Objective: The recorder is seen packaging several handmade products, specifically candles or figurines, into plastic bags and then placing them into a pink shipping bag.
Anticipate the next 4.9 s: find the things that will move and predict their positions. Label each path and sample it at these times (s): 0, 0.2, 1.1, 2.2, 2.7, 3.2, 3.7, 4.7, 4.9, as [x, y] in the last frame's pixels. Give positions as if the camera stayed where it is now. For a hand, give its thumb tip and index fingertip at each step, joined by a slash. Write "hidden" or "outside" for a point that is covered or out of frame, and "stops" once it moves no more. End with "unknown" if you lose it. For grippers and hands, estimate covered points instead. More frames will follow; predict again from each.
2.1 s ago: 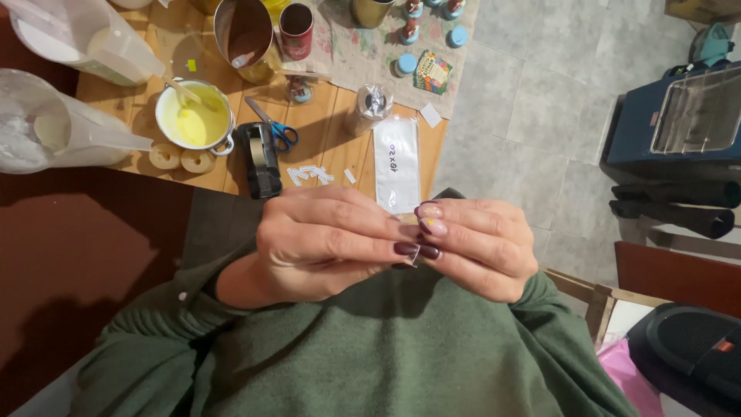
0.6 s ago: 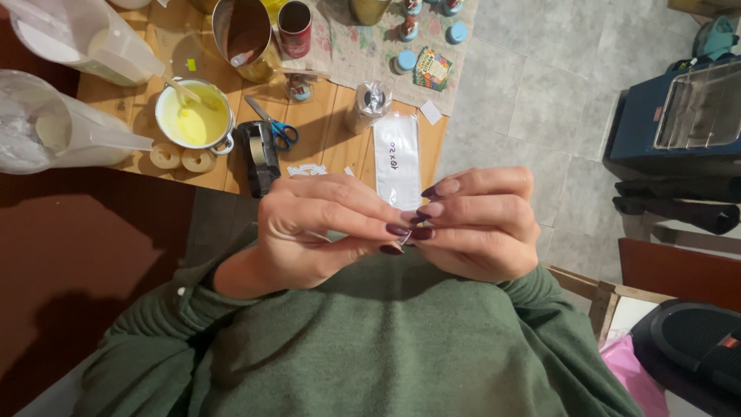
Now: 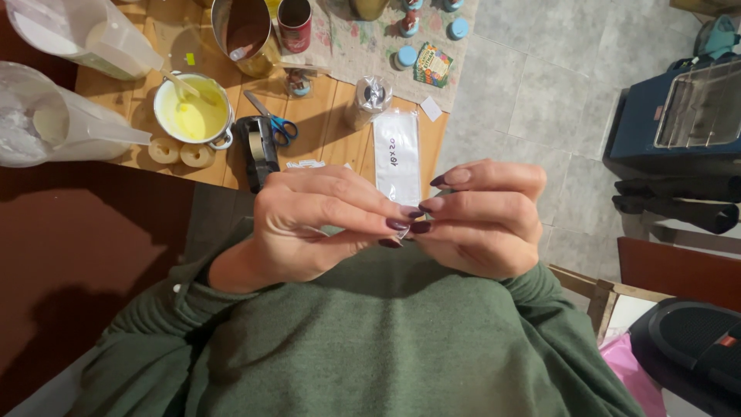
small white adhesive tape strip: [404, 231] [404, 231] [334, 159] [418, 135] [379, 121] [375, 124] [379, 123] [373, 111] [371, 110]
clear cellophane bag: [370, 97] [370, 97] [370, 97] [370, 97] [377, 106] [373, 112] stops
brown cardboard tube: [365, 105] [365, 105] [365, 105] [365, 105] [370, 112] [367, 117] stops
left hand: [390, 239]/[387, 227] [388, 239]/[386, 228] [329, 162]/[316, 138] [397, 140]/[359, 86] [378, 141]/[375, 99] [377, 142]/[374, 98] [379, 141]/[376, 100] [389, 140]/[362, 85] [385, 137]/[376, 90]
right hand: [397, 210]/[424, 224] [401, 209]/[426, 226] [375, 179]/[383, 180] [434, 138]/[436, 138] [391, 110]/[397, 113] [384, 115]/[389, 110] [392, 108]/[395, 107] [391, 145]/[392, 116] [371, 155]/[375, 119]

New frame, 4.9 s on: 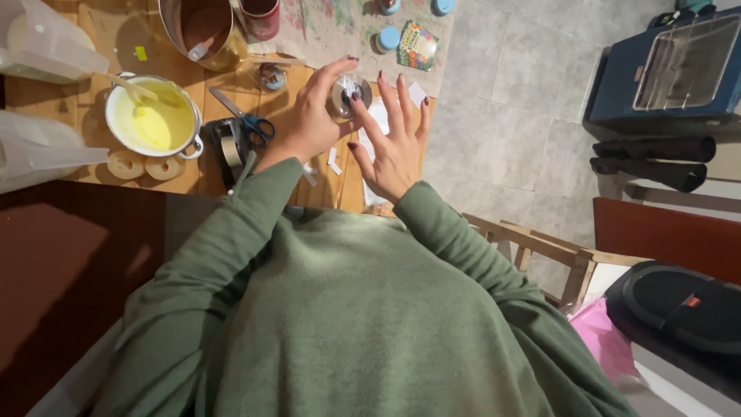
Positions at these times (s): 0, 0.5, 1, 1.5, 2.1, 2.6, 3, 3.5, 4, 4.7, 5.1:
small white adhesive tape strip: [348, 89] [351, 91] [352, 93] [351, 90] [355, 95] [356, 96] [354, 97] [359, 100] stops
brown cardboard tube: [345, 102] [347, 101] [347, 101] [346, 100] [350, 103] [355, 104] [353, 105] [356, 105] [356, 102] [354, 99] [360, 102]
left hand: [366, 117]/[352, 66] [365, 113]/[352, 73] [368, 119]/[353, 71] [363, 116]/[356, 69] [363, 122]/[356, 73] [354, 77]/[359, 68] [354, 78]/[359, 68] [356, 86]/[361, 70] [362, 112]/[362, 66] [362, 112]/[359, 56] [354, 82]/[363, 63]
right hand: [352, 140]/[354, 101] [341, 126]/[347, 85] [373, 132]/[373, 98] [356, 139]/[356, 111] [386, 114]/[391, 94] [354, 128]/[379, 87] [349, 130]/[374, 88] [351, 122]/[369, 90] [354, 122]/[367, 90] [352, 119]/[367, 89] [371, 125]/[383, 80]

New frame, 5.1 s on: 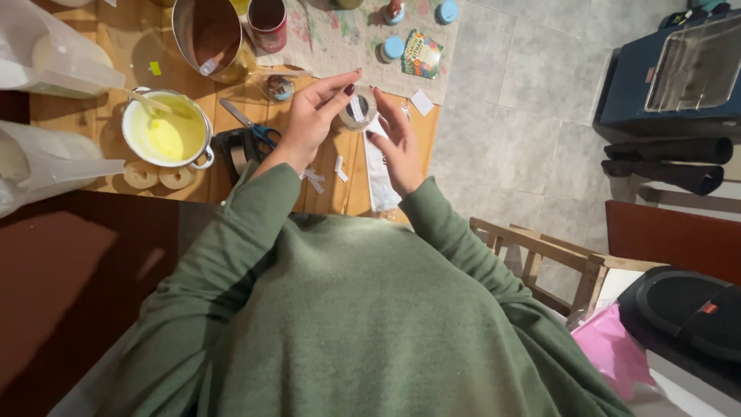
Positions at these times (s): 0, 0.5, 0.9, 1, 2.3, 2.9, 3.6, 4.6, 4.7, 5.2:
small white adhesive tape strip: [355, 108] [356, 107] [356, 105] [356, 105] [351, 94] [350, 96] [348, 96] [354, 85] [354, 82] [349, 70]
clear cellophane bag: [358, 108] [358, 105] [356, 108] [356, 108] [349, 98] [349, 100] [348, 101] [352, 95] [354, 93] [350, 81]
left hand: [349, 94]/[357, 75] [348, 84]/[352, 85] [359, 111]/[350, 69] [370, 135]/[353, 73] [332, 78]/[329, 76] [333, 84]/[333, 77] [333, 83]/[331, 77] [343, 68]/[342, 63] [345, 65]/[345, 59] [338, 51]/[338, 49]
right hand: [366, 134]/[377, 91] [357, 104]/[359, 91] [381, 113]/[382, 87] [375, 135]/[371, 103] [388, 149]/[382, 142] [386, 150]/[379, 143] [372, 137]/[376, 103] [399, 138]/[398, 131] [399, 138]/[398, 131] [383, 124]/[392, 112]

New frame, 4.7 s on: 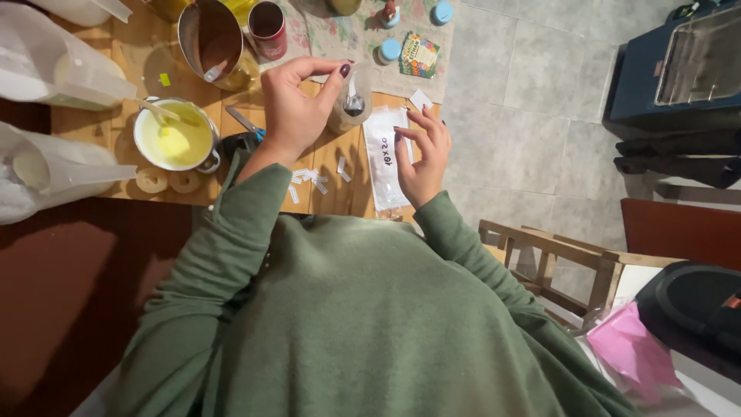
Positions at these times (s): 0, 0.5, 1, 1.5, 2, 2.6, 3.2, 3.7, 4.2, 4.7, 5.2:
small white adhesive tape strip: [352, 86] [347, 74] [356, 82] [353, 80] [356, 69] [472, 51] hidden hidden hidden hidden hidden
clear cellophane bag: [352, 96] [348, 85] [351, 93] [348, 97] [350, 83] [459, 76] [262, 177] [298, 152] [320, 105] [336, 99] [333, 104]
brown cardboard tube: [347, 114] [347, 114] [347, 114] [347, 114] [340, 113] [334, 112] [334, 112] [357, 21] [336, 26] stops
colorful printed label card: [419, 54] [419, 54] [419, 54] [419, 54] [419, 54] [419, 54] [419, 54] [419, 54] [419, 54] [419, 20] [434, 30]
left hand: [343, 70]/[343, 64] [335, 56]/[336, 54] [332, 77]/[332, 76] [349, 149]/[333, 84] [358, 136]/[335, 81] [313, 171]/[333, 135] [209, 205]/[217, 192] [262, 142]/[267, 140] [309, 104]/[317, 102] [316, 96]/[332, 89] [317, 96]/[319, 94]
right hand: [399, 140]/[398, 134] [382, 125]/[390, 113] [360, 113]/[363, 101] [366, 108]/[375, 99] [369, 100]/[375, 95] [488, 86]/[488, 82] [338, 135]/[359, 78] [347, 35]/outside [445, 34]/[450, 22] [410, 51]/[417, 28] [454, 27]/[458, 20]

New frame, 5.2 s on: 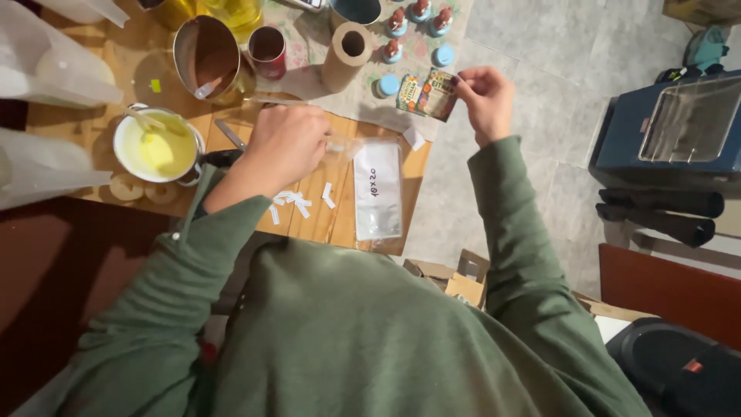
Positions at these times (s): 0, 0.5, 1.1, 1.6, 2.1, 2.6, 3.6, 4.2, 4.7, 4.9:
clear cellophane bag: [332, 148] [332, 147] [319, 167] [322, 170] [322, 174] [325, 167] [349, 143] [350, 138] hidden hidden
colorful printed label card: [438, 95] [370, 153] [377, 167] [376, 161] [340, 166] [353, 151] [383, 158] stops
brown figurine candle on blue base: [442, 22] [442, 22] [442, 22] [442, 22] [442, 22] [442, 22] [442, 22] [453, 27] [373, 135] [329, 190]
left hand: [318, 139]/[320, 138] [321, 145]/[331, 132] [306, 163]/[318, 153] [308, 164]/[320, 153] [314, 170]/[326, 145] [314, 162]/[326, 144] [331, 144]/[340, 135] [336, 152]/[339, 137] [310, 129]/[343, 135] [282, 126]/[352, 152]
right hand: [456, 81]/[460, 74] [396, 125]/[398, 96] [394, 156]/[394, 153] [397, 157]/[395, 153] [372, 162]/[372, 158] [388, 151]/[383, 147] [457, 45]/[475, 21] [440, 40]/[453, 28] [360, 158]/[373, 124] [323, 202]/[333, 171]

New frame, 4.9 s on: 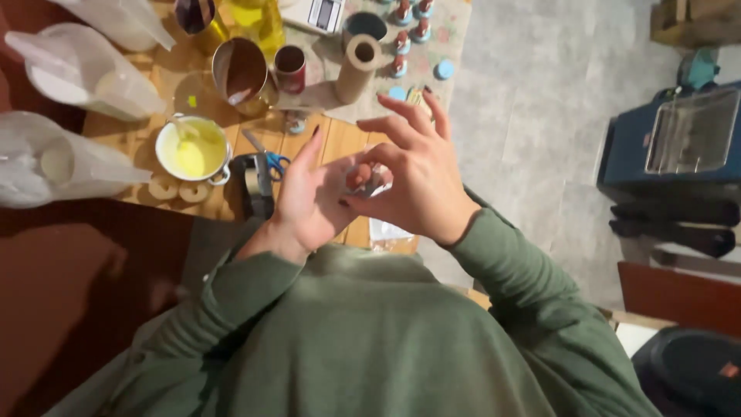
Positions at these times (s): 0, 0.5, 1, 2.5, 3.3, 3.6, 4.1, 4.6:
brown figurine candle on blue base: [364, 178] [341, 192] [345, 195] [360, 212] [427, 141] [417, 151] [376, 165] [378, 166]
left hand: [318, 136]/[378, 157] [302, 139]/[377, 157] [302, 136]/[378, 164] [328, 138]/[400, 184] [377, 166]/[385, 161] [369, 168]/[368, 161] [369, 181]/[368, 159] [368, 185]/[369, 159]
right hand: [354, 197]/[364, 168] [337, 238]/[370, 186] [339, 246]/[366, 185] [371, 237]/[348, 186] [432, 154]/[436, 108] [411, 167]/[417, 121] [372, 177]/[389, 141] [371, 173]/[386, 138]

